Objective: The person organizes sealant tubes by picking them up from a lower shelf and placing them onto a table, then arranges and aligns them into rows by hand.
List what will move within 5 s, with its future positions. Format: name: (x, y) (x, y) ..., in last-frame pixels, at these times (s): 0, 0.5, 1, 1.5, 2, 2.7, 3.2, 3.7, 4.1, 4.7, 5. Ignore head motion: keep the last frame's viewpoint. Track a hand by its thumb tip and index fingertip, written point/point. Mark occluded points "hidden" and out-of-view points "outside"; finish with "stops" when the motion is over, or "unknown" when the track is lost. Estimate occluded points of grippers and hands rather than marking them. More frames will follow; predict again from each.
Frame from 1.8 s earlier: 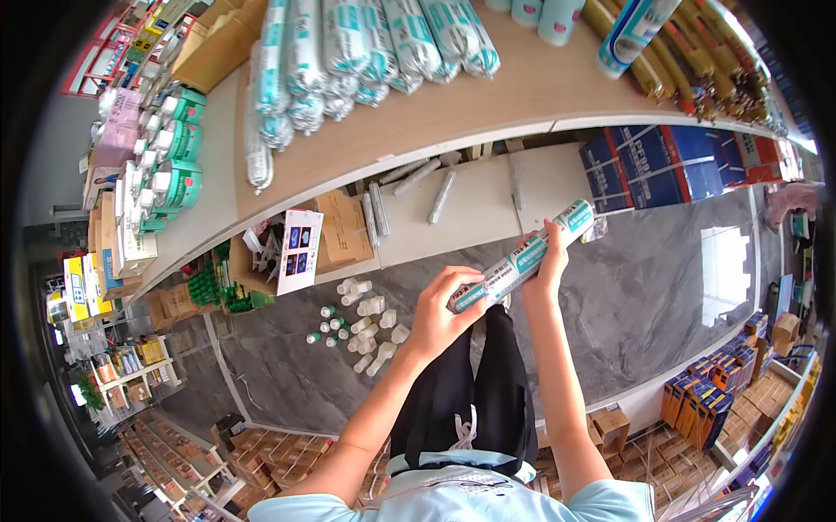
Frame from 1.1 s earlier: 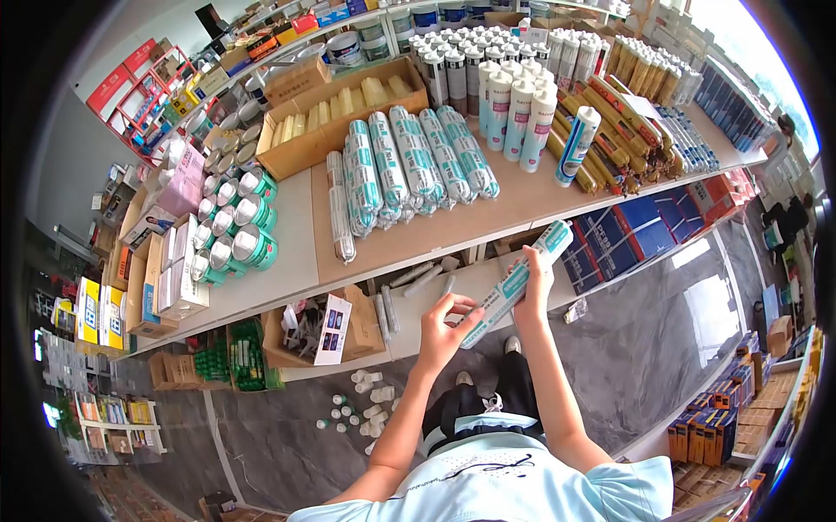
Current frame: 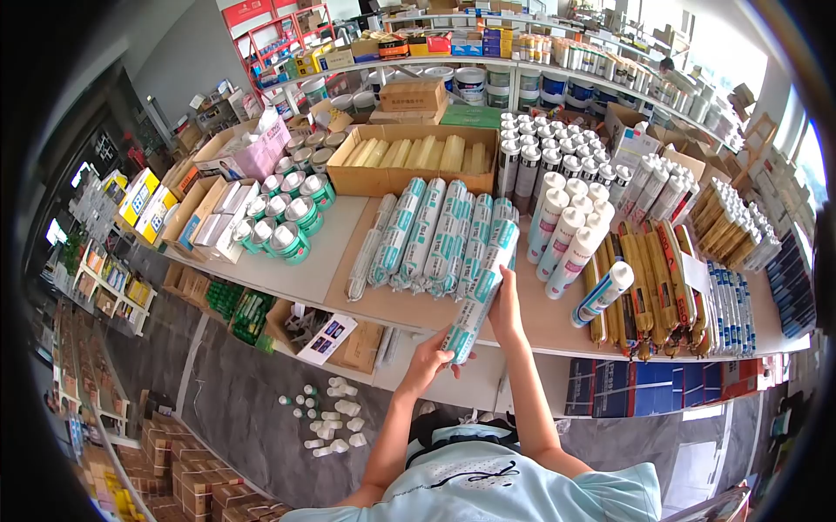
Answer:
teal and white sealant sausage tube: (481, 290) (463, 254) (465, 259) (468, 241) (471, 235) (481, 231) (481, 231) (481, 231) (481, 231) hidden hidden
left hand: (451, 351)/(463, 327) (446, 307)/(452, 292) (448, 315)/(455, 329) (456, 291)/(462, 300) (457, 280)/(464, 289) (404, 327)/(418, 332) (403, 361)/(416, 364) (428, 437)/(435, 436) (454, 448)/(457, 448) (494, 425)/(503, 417) (488, 411)/(496, 406)
right hand: (505, 266)/(486, 263) (482, 267)/(476, 261) (467, 287)/(475, 280) (465, 293)/(473, 283) (462, 294)/(472, 285) (413, 341)/(421, 333) (424, 373)/(431, 366) (457, 439)/(462, 434) (475, 460)/(478, 459) (488, 431)/(508, 426) (486, 415)/(503, 412)

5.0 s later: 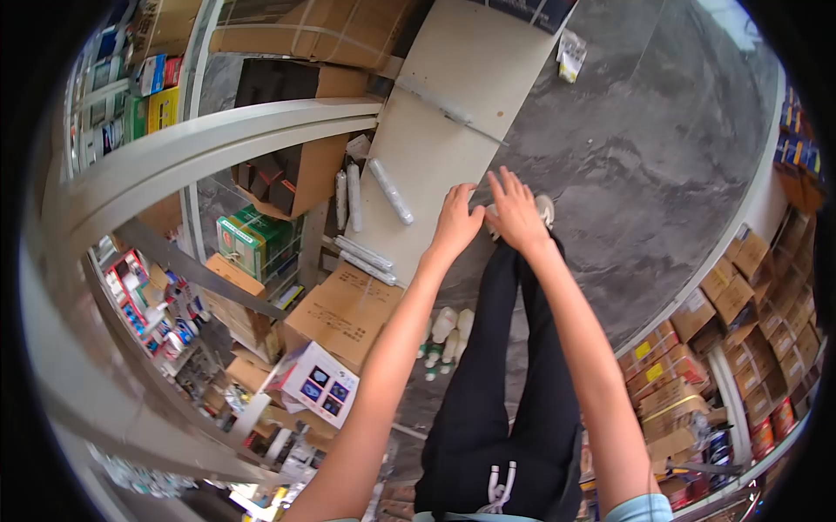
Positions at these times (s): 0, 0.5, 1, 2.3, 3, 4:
teal and white sealant sausage tube: (434, 100) (434, 100) (434, 100) (509, 179) (554, 218) outside
left hand: (477, 207)/(474, 185) (469, 191)/(465, 182) (463, 127)/(454, 126) (506, 226)/(507, 220) (509, 318)/(501, 307) outside
right hand: (487, 212)/(493, 173) (497, 181)/(497, 156) (490, 160)/(490, 135) (513, 131)/(500, 142) (603, 145)/(577, 154) unknown

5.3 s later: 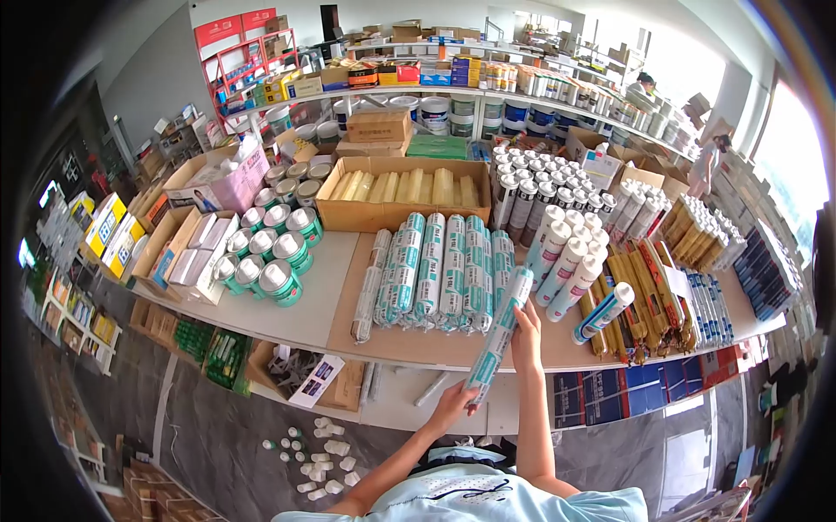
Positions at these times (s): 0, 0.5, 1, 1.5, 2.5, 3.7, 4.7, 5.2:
teal and white sealant sausage tube: (499, 339) (495, 294) (495, 284) (494, 284) (495, 269) stops
left hand: (474, 389)/(481, 393) (493, 337)/(507, 339) (498, 353)/(493, 352) (494, 344)/(488, 343) (472, 351)/(474, 335) (440, 462)/(441, 449) (440, 449)/(442, 442) (413, 438)/(412, 432)
right hand: (517, 307)/(516, 292) (507, 304)/(522, 282) (502, 341)/(520, 305) (498, 339)/(515, 305) (504, 331)/(516, 312) (477, 455)/(487, 436) (452, 447)/(459, 440) (437, 448)/(442, 445)

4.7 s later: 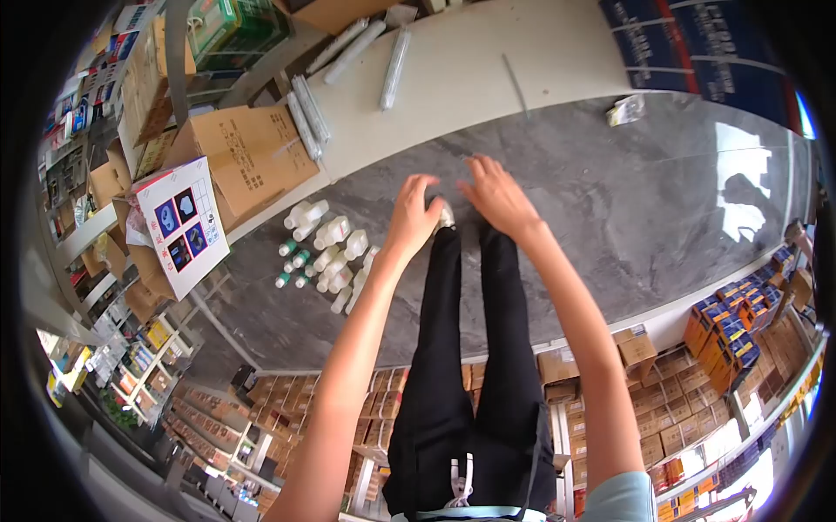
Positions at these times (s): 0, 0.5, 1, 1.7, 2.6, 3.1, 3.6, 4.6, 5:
teal and white sealant sausage tube: (395, 68) (395, 68) (395, 68) (397, 71) (471, 151) (532, 173) hidden hidden hidden
left hand: (437, 199)/(435, 182) (398, 174)/(393, 164) (390, 128)/(377, 125) (402, 103)/(392, 108) (458, 195)/(451, 179) (471, 288)/(454, 235) outside unknown
right hand: (462, 185)/(472, 160) (446, 176)/(452, 164) (419, 136)/(420, 117) (430, 117)/(436, 100) (469, 156)/(466, 162) (501, 183)/(480, 166) outside unknown

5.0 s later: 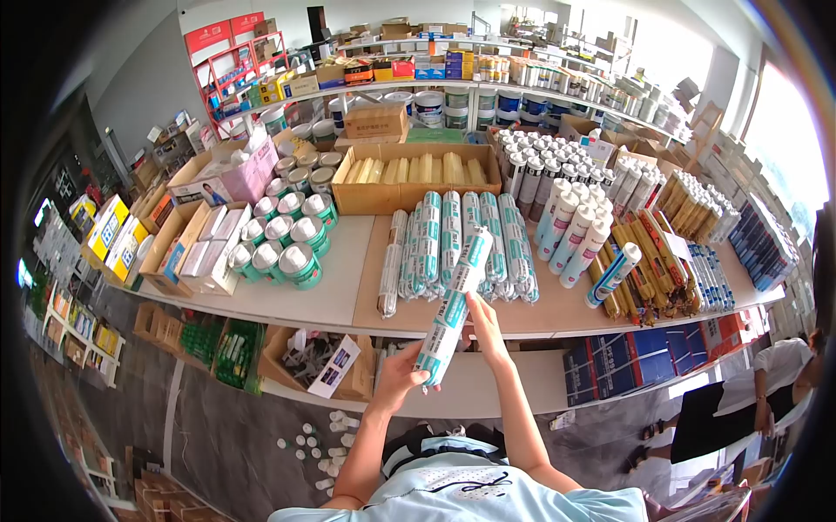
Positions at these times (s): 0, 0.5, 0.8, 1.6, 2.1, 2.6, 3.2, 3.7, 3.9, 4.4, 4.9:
teal and white sealant sausage tube: (455, 307) (438, 265) (437, 253) (440, 257) (439, 256) (438, 257) (439, 257) (438, 257) (439, 256) (438, 255) (440, 232)
left hand: (428, 374)/(435, 344) (436, 312)/(426, 290) (445, 302)/(424, 272) (447, 313)/(427, 284) (436, 317)/(421, 296) (432, 319)/(422, 306) (437, 294)/(440, 307) (439, 291)/(439, 303) (438, 303)/(444, 314) (441, 317)/(437, 320) (443, 286)/(441, 289)
right hand: (468, 296)/(456, 301) (443, 280)/(448, 263) (445, 276)/(445, 256) (452, 275)/(429, 291) (457, 259)/(428, 273) (457, 258)/(429, 278) (456, 268)/(418, 287) (454, 281)/(429, 294) (456, 281)/(430, 292) (452, 294)/(453, 292) (454, 293)/(452, 277)

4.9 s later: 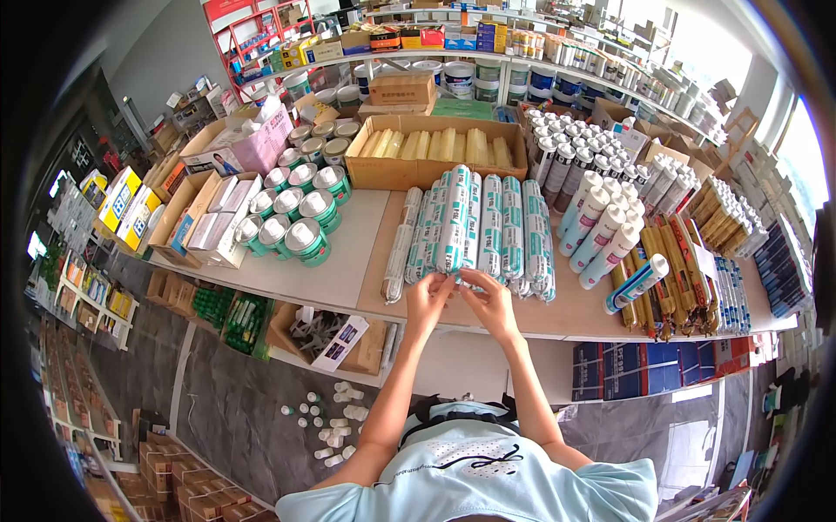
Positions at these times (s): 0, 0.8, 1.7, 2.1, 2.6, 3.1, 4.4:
teal and white sealant sausage tube: (455, 219) (455, 219) (457, 219) (483, 214) stops
left hand: (452, 279)/(451, 282) (409, 261)/(407, 252) (470, 219)/(441, 191) (495, 211)/(465, 180) (472, 201)/(460, 196) (440, 222)/(435, 206) (444, 222)/(444, 207)
right hand: (464, 290)/(463, 272) (507, 275)/(505, 266) (543, 269)/(549, 263) (541, 270)/(549, 265) (550, 261)/(552, 259) (544, 247)/(548, 242) (542, 245)/(543, 235)

